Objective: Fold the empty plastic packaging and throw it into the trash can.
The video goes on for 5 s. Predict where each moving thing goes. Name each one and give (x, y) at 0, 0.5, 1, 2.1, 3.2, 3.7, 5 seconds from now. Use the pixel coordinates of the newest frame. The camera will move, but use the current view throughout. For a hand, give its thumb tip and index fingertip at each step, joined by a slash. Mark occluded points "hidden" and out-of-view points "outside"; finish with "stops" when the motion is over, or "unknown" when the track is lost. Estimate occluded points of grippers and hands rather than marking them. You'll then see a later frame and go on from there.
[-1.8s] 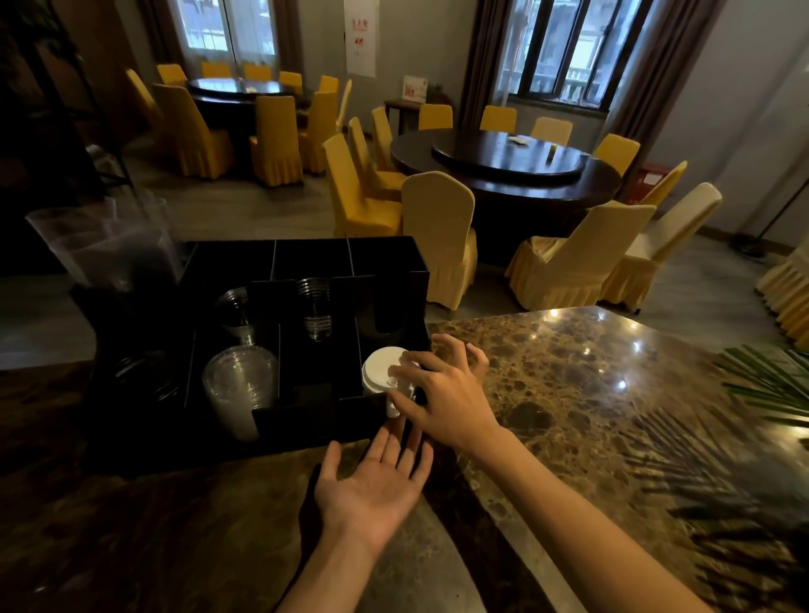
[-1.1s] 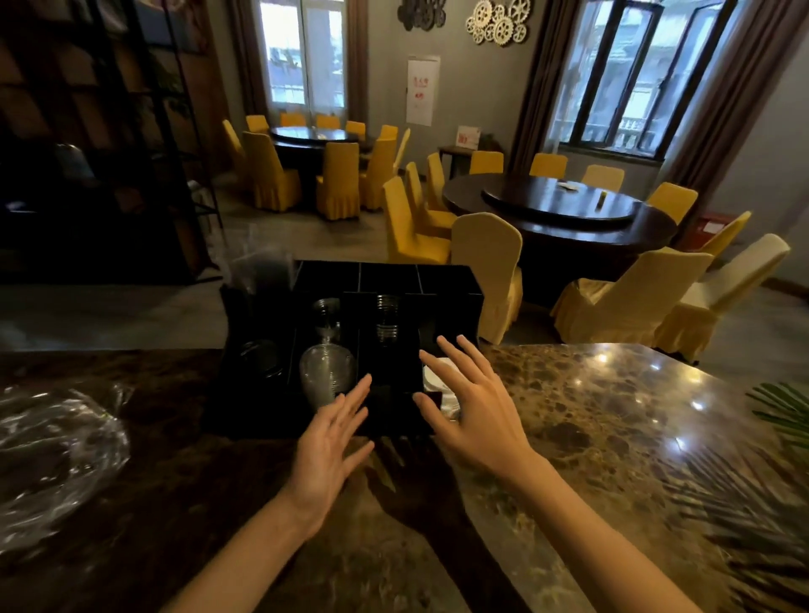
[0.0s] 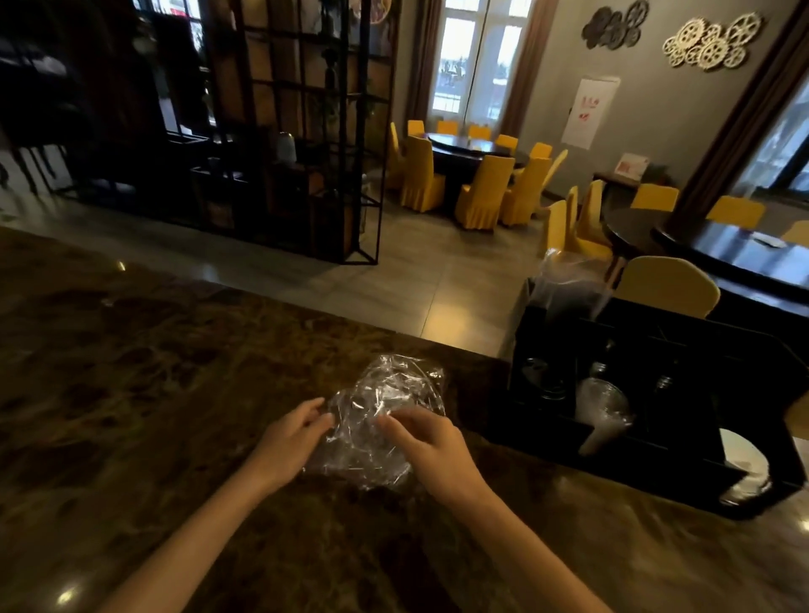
clear plastic packaging bag: (377, 420) (403, 424) (390, 388) (383, 478) (363, 394) (396, 432) (384, 436)
left hand: (330, 413)/(326, 398) (338, 472)/(346, 425) (281, 419)/(281, 408) (362, 366)/(362, 379) (351, 404)/(351, 393) (340, 505)/(347, 483) (272, 488)/(277, 499)
right hand: (379, 416)/(373, 422) (419, 420)/(409, 415) (493, 416)/(486, 411) (463, 422)/(459, 412) (433, 396)/(395, 442) (403, 525)/(396, 529) (451, 564)/(453, 533)

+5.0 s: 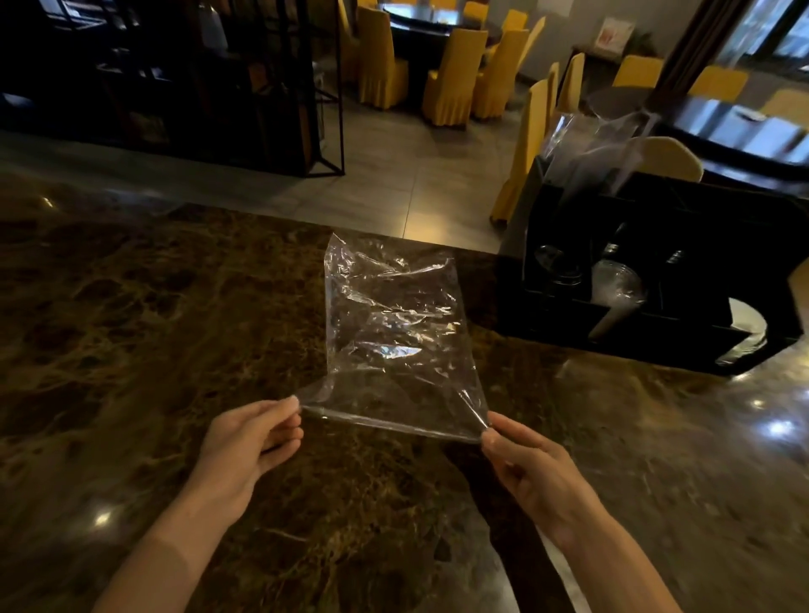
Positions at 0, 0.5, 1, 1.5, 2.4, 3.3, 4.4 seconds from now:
clear plastic packaging bag: (396, 341) (383, 384) (363, 397) (359, 383) (388, 374) (378, 369) (383, 401)
left hand: (295, 402)/(302, 412) (259, 383)/(266, 406) (238, 336)/(237, 352) (285, 333)/(271, 308) (359, 341)/(348, 304) (328, 282)/(337, 283) (301, 339)/(316, 337)
right hand: (487, 446)/(482, 420) (391, 312)/(377, 280) (368, 300)/(370, 303) (346, 322)/(343, 294) (454, 392)/(475, 349) (440, 364)/(448, 349) (475, 347)/(454, 352)

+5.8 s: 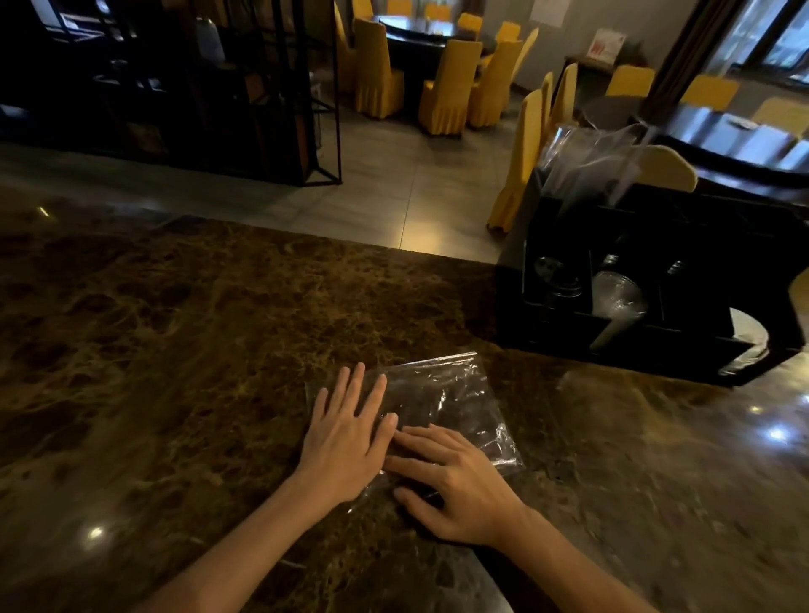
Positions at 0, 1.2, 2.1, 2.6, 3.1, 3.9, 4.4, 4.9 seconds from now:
clear plastic packaging bag: (417, 417) (403, 431) (380, 419) (394, 427) (403, 453) (410, 465) (414, 465) (401, 468)
left hand: (390, 414)/(380, 370) (425, 391)/(415, 386) (344, 384)/(349, 375) (338, 384)/(353, 373) (372, 401)/(364, 406) (403, 458)/(396, 406) (403, 460)/(394, 406) (434, 435)/(415, 418)
right hand: (397, 485)/(380, 458) (490, 370)/(507, 338) (432, 409)/(427, 407) (459, 400)/(442, 392) (438, 412)/(442, 423) (425, 441)/(427, 395) (433, 440)/(436, 394) (442, 436)/(453, 394)

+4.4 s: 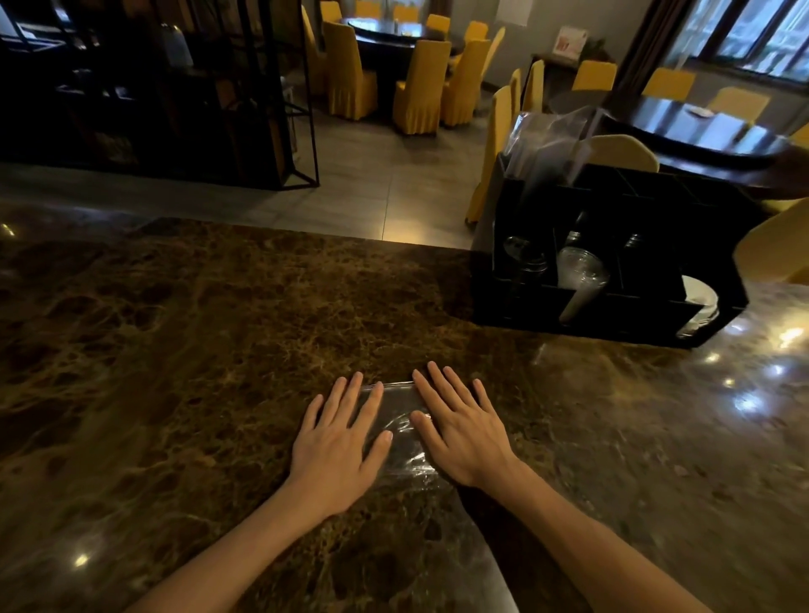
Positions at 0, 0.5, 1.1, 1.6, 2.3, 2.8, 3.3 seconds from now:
clear plastic packaging bag: (399, 436) (387, 440) (498, 474) outside outside outside outside
left hand: (388, 431)/(377, 383) (416, 406)/(398, 393) (496, 449)/(498, 435) outside outside outside outside
right hand: (416, 411)/(417, 369) (424, 406)/(433, 368) (522, 490)/(511, 486) outside outside outside outside

